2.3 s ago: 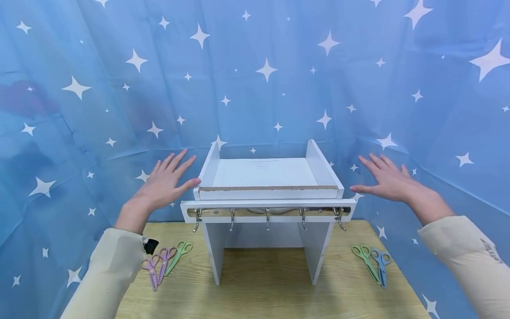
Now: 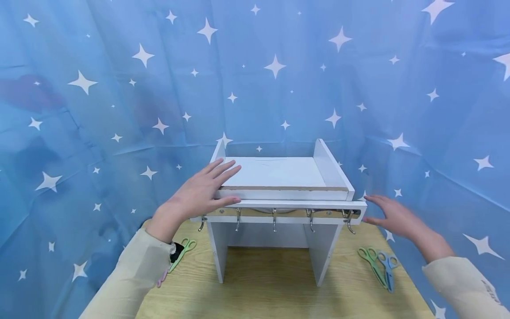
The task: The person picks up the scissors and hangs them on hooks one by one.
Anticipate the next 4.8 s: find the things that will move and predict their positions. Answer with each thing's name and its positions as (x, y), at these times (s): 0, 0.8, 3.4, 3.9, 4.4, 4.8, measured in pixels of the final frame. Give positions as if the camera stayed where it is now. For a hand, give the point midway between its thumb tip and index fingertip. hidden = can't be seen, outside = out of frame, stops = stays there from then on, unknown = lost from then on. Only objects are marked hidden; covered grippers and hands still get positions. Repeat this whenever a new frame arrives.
right hand: (369, 208) (379, 231) (399, 283) (398, 288) stops

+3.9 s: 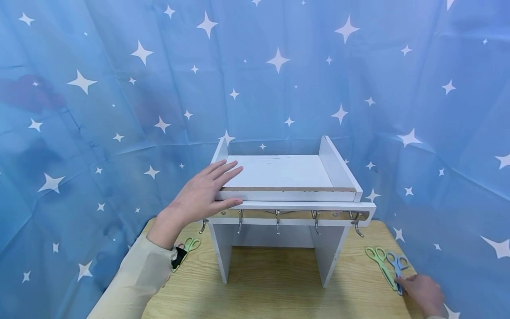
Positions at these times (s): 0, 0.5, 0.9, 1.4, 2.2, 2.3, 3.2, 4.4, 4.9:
blue scissors: (398, 271) (399, 272) (401, 272) (404, 272) (401, 257) (400, 254) (398, 235) (403, 230) (392, 240)
right hand: (408, 290) (409, 291) (408, 290) (413, 290) (403, 272) (403, 269) (403, 252) (407, 252) (398, 263)

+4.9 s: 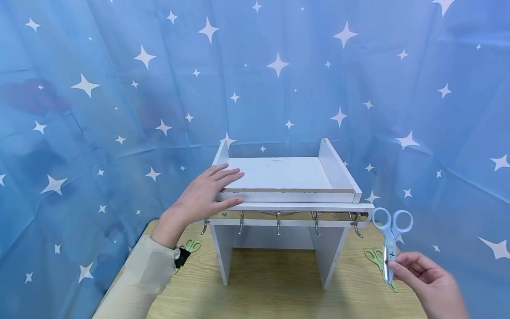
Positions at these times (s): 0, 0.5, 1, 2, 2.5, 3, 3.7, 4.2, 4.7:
blue scissors: (390, 239) (378, 243) (372, 247) (361, 252) (358, 254) (356, 255) (353, 257) (354, 253) (349, 243)
right hand: (396, 263) (385, 267) (381, 269) (371, 275) (369, 276) (367, 278) (364, 277) (366, 273) (372, 272)

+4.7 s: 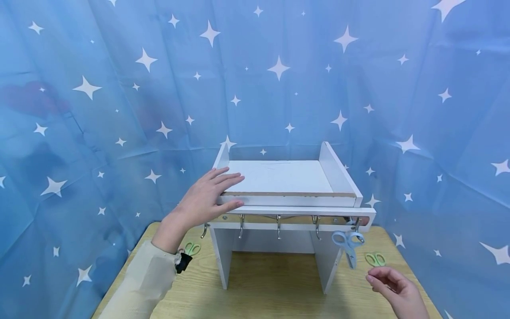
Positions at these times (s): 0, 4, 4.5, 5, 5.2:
green scissors: (380, 267) hidden (386, 244) (390, 228) (393, 224)

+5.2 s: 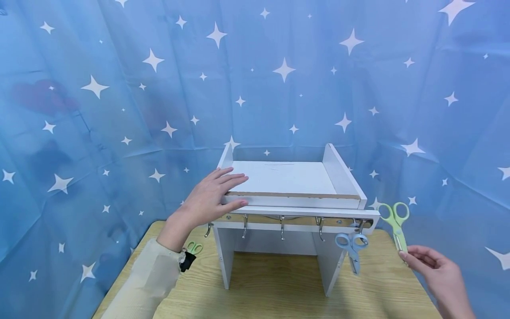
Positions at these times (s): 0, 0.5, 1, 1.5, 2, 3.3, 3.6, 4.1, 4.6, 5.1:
green scissors: (397, 227) (410, 220) (412, 223) (386, 232) (355, 243) (325, 257) (325, 257) (326, 258) (326, 256) (327, 254)
right hand: (407, 249) (417, 246) (419, 250) (399, 262) (374, 273) (350, 283) (351, 283) (351, 283) (352, 283) (354, 281)

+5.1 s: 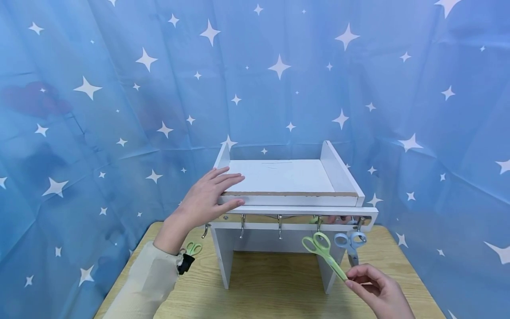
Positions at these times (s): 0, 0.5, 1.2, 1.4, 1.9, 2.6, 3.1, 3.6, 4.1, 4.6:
green scissors: (324, 253) (314, 249) stops
right hand: (353, 278) (363, 273) (388, 242) (388, 230) (373, 213) (368, 210) stops

